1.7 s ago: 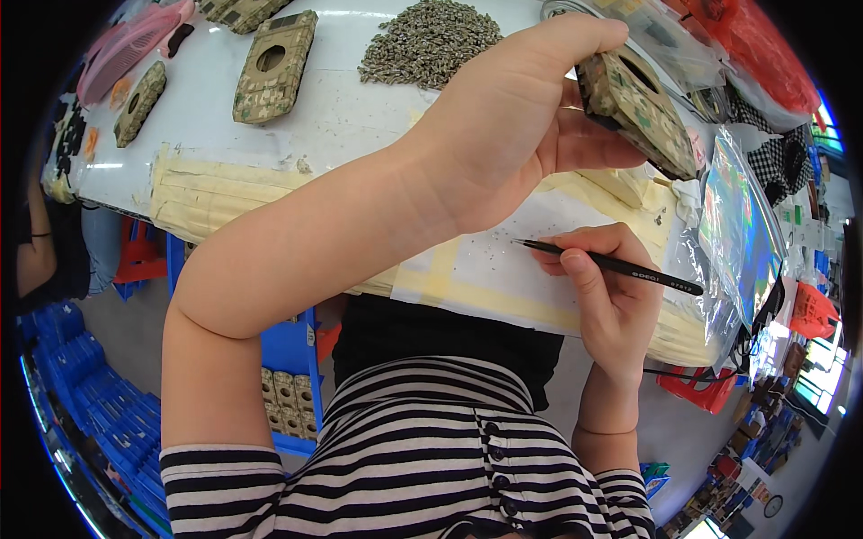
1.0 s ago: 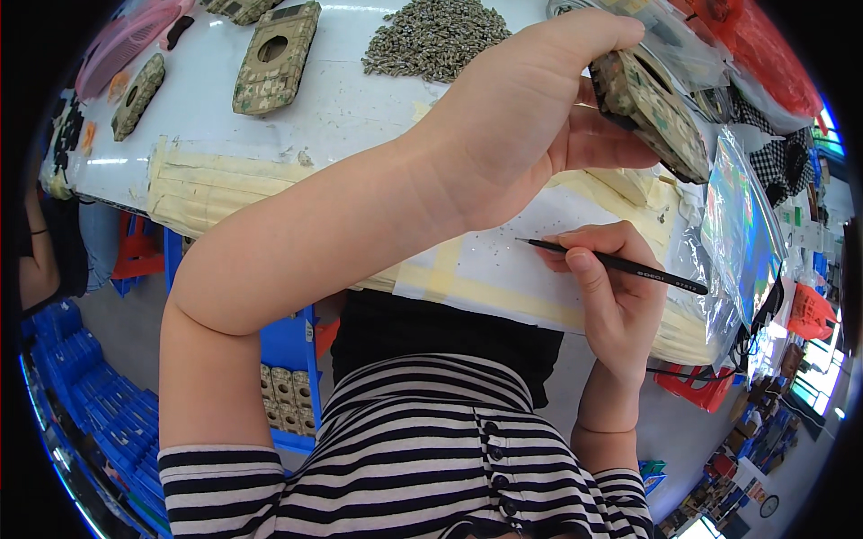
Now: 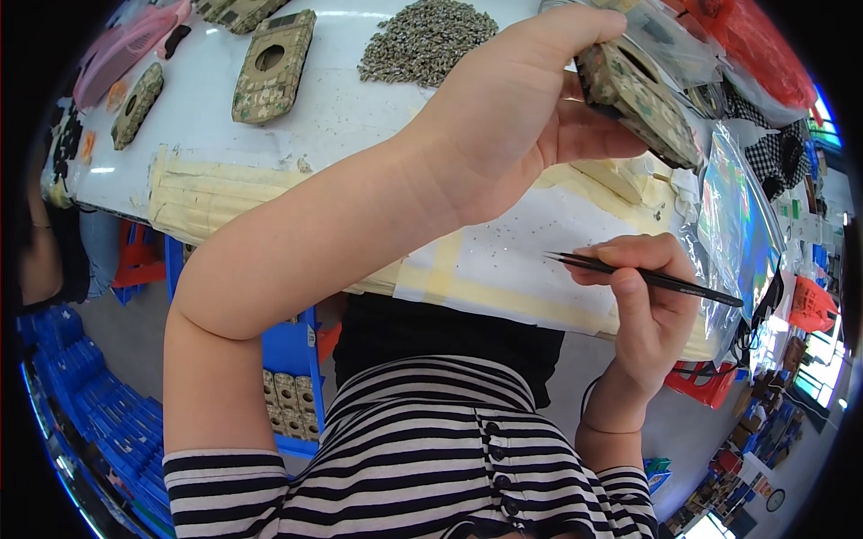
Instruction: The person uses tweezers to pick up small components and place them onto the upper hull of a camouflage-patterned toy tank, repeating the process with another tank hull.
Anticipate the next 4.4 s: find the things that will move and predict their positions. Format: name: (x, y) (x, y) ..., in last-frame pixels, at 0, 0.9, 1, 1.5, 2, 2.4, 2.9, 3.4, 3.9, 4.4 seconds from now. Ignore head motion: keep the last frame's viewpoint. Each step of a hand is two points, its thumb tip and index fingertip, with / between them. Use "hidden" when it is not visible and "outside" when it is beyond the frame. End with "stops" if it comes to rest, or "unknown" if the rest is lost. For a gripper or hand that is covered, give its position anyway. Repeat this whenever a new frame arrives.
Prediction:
black tweezers: (647, 276) (778, 263) (780, 267) (766, 271) (762, 271) (768, 275) (761, 273) (764, 275) (765, 273) (795, 273)
camouflage toy tank hull: (638, 101) (609, 139) stops
left hand: (598, 5)/(643, 46) (604, 60)/(644, 110) unknown
right hand: (614, 268)/(609, 255) (764, 239)/(749, 217) (775, 249)/(748, 220) (737, 242)/(734, 223) (732, 238)/(732, 225) (760, 252)/(735, 230) (729, 243)/(729, 226) (752, 252)/(730, 226) (738, 246)/(735, 227) (808, 280)/(783, 229)

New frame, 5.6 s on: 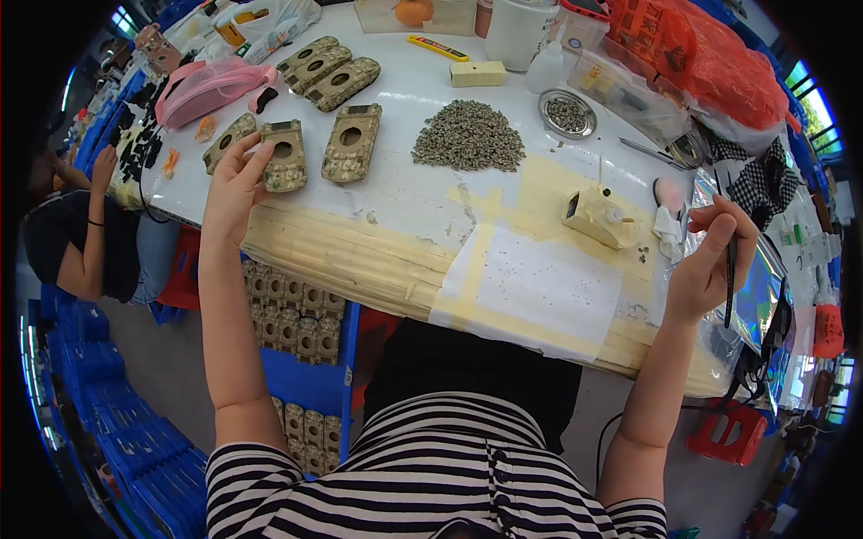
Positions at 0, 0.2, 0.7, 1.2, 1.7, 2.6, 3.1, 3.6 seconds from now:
black tweezers: (731, 249) (732, 251) (733, 259) (741, 254) (732, 255) (688, 231) (657, 248) (725, 257)
camouflage toy tank hull: (283, 156) (291, 152) (299, 139) (315, 164) (303, 158) stops
camouflage toy tank hull: (227, 140) (227, 140) (227, 140) (227, 140) (235, 128) (602, 72) (535, 137) (563, 180)
left hand: (270, 143)/(264, 135) (280, 142)/(268, 131) (372, 153)/(344, 128) (354, 167)/(320, 142) (249, 126)/(224, 104) (586, 65)/(590, 52) (529, 96)/(559, 102) (554, 135)/(575, 143)
right hand: (728, 218)/(717, 201) (729, 219)/(718, 202) (731, 220)/(720, 201) (741, 225)/(725, 200) (733, 223)/(719, 202) (671, 201)/(669, 193) (628, 231)/(641, 216) (685, 222)/(696, 211)

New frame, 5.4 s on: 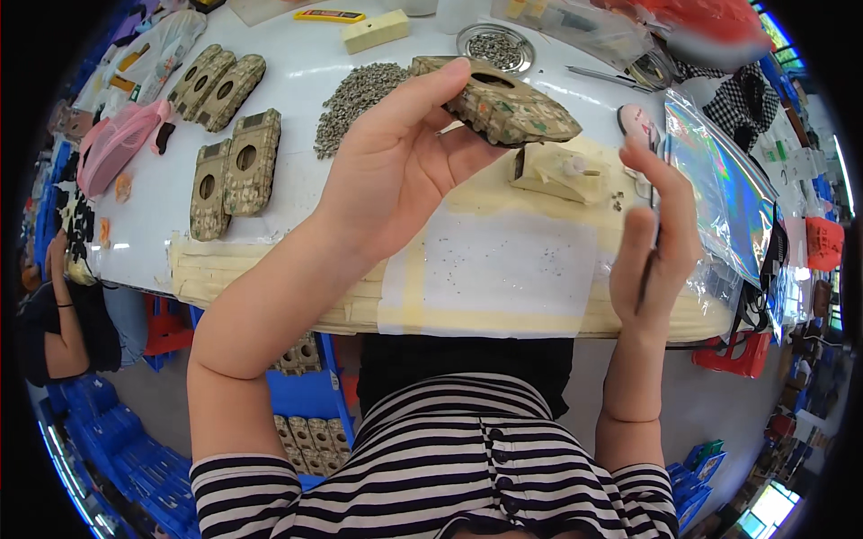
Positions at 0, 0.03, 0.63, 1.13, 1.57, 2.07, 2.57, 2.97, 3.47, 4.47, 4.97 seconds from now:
black tweezers: (653, 243) (656, 242) (555, 257) (549, 256) (550, 259) (548, 258) (550, 259) (561, 258) (549, 259) (550, 259) (738, 216)
left hand: (434, 68)/(491, 75) (435, 67)/(490, 75) (448, 49)/(491, 60) (458, 46)/(495, 56) (458, 46)/(496, 58) (464, 40)/(498, 56) unknown
right hand: (618, 188)/(625, 156) (634, 207)/(638, 161) (505, 266)/(507, 259) (498, 263)/(501, 261) (498, 265)/(501, 263) (499, 265)/(502, 263) (498, 265)/(502, 263) (510, 261)/(513, 259) (496, 266)/(503, 264) (495, 267)/(500, 263) (746, 199)/(704, 178)

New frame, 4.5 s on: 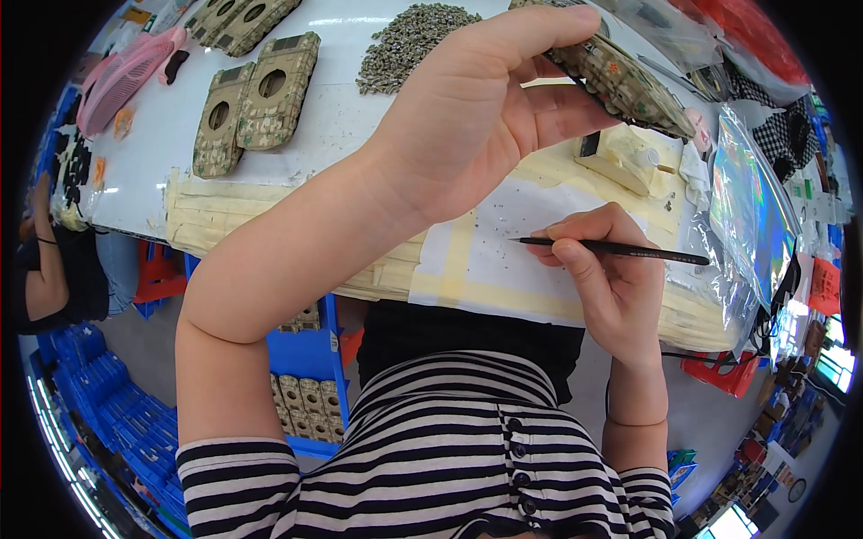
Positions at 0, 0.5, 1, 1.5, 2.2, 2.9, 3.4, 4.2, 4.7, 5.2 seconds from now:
black tweezers: (611, 248) (816, 263) (787, 170) (778, 170) (777, 172) (774, 171) (773, 171) (761, 172) (750, 180) (749, 184)
camouflage toy tank hull: (614, 74) (604, 81) (606, 87) (598, 86) (598, 85) (596, 85) (596, 87) (587, 94) (580, 96) (578, 94)
left hand: outside/(607, 25) (553, 17)/(603, 45) (585, 36)/(594, 45) (582, 35)/(586, 43) (582, 35)/(586, 43) (581, 36)/(586, 44) (578, 36)/(586, 47) (581, 70)/(544, 28) (578, 78)/(548, 31) (603, 94)/(547, 34)
right hand: (553, 245)/(556, 241) (829, 253)/(793, 216) (756, 136)/(729, 124) (736, 134)/(713, 122) (733, 137)/(715, 124) (730, 136)/(713, 123) (726, 136)/(711, 127) (708, 141)/(698, 133) (688, 149)/(679, 140) (678, 152)/(680, 141)

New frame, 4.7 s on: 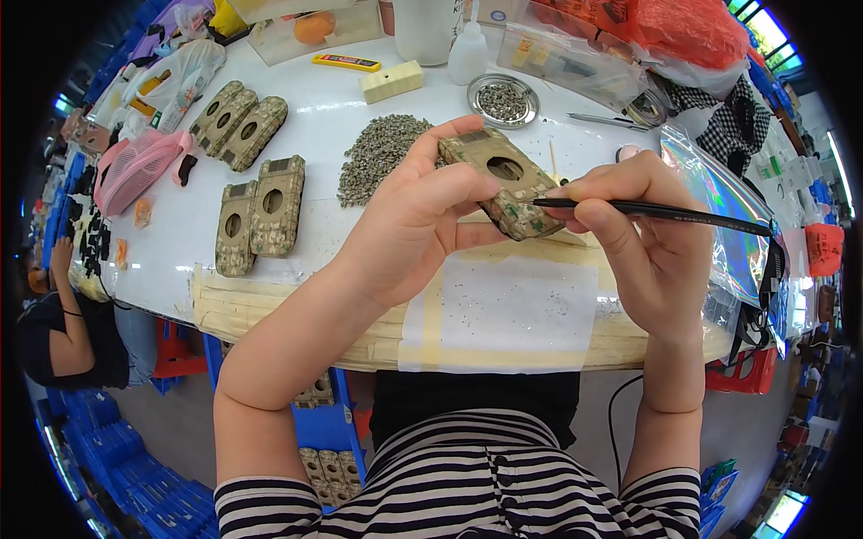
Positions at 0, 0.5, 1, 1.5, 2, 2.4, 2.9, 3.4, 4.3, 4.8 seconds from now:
black tweezers: (647, 209) (645, 214) (645, 209) (645, 206) (633, 177) (623, 178) (626, 182) (640, 191) (640, 202) (641, 210)
left hand: (488, 176)/(476, 127) (508, 184)/(476, 130) (510, 187)/(478, 134) (509, 185)/(477, 131) (507, 182)/(473, 124) (505, 183)/(462, 118) (502, 183)/(472, 123) (511, 196)/(484, 134) (523, 200)/(485, 138) (518, 200)/(484, 142)
right hand: (580, 208)/(578, 200) (571, 213)/(575, 202) (576, 209)/(576, 195) (583, 203)/(583, 194) (611, 163)/(587, 177) (604, 160)/(582, 178) (601, 172)/(582, 181) (602, 193)/(589, 193) (589, 208)/(582, 197) (585, 213)/(585, 203)

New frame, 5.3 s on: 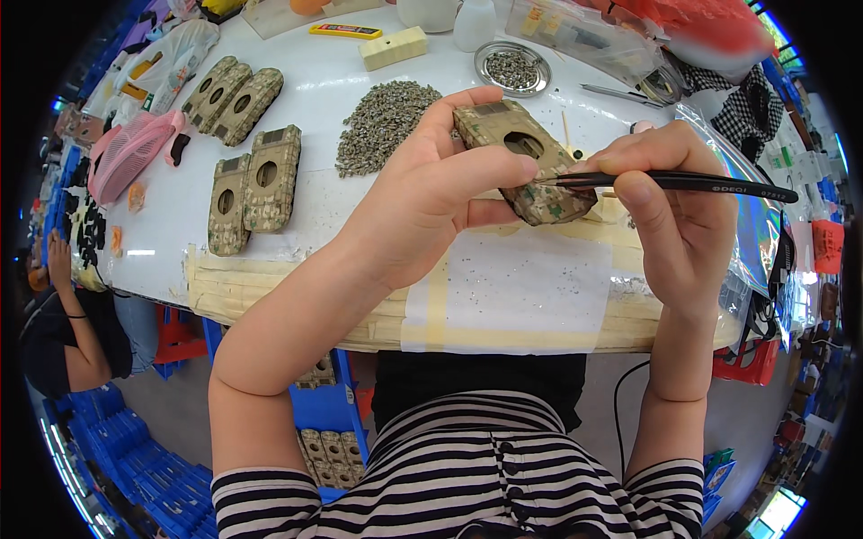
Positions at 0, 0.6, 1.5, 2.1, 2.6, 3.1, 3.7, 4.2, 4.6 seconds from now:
black tweezers: (667, 181) (667, 181) (666, 180) (664, 178) (664, 179) (665, 181) (700, 163) (718, 162) (717, 233)
left hand: (533, 161)/(499, 103) (525, 157)/(499, 105) (521, 161)/(499, 107) (523, 158)/(503, 109) (524, 161)/(504, 107) (522, 160)/(505, 108) (532, 158)/(499, 106) (529, 159)/(499, 106) (501, 143)/(505, 108)
right hand: (621, 181)/(611, 165) (617, 181)/(607, 166) (613, 181)/(604, 166) (618, 178)/(606, 165) (618, 178)/(606, 165) (614, 179)/(607, 168) (685, 155)/(651, 135) (706, 152)/(682, 122) (676, 199)/(673, 195)

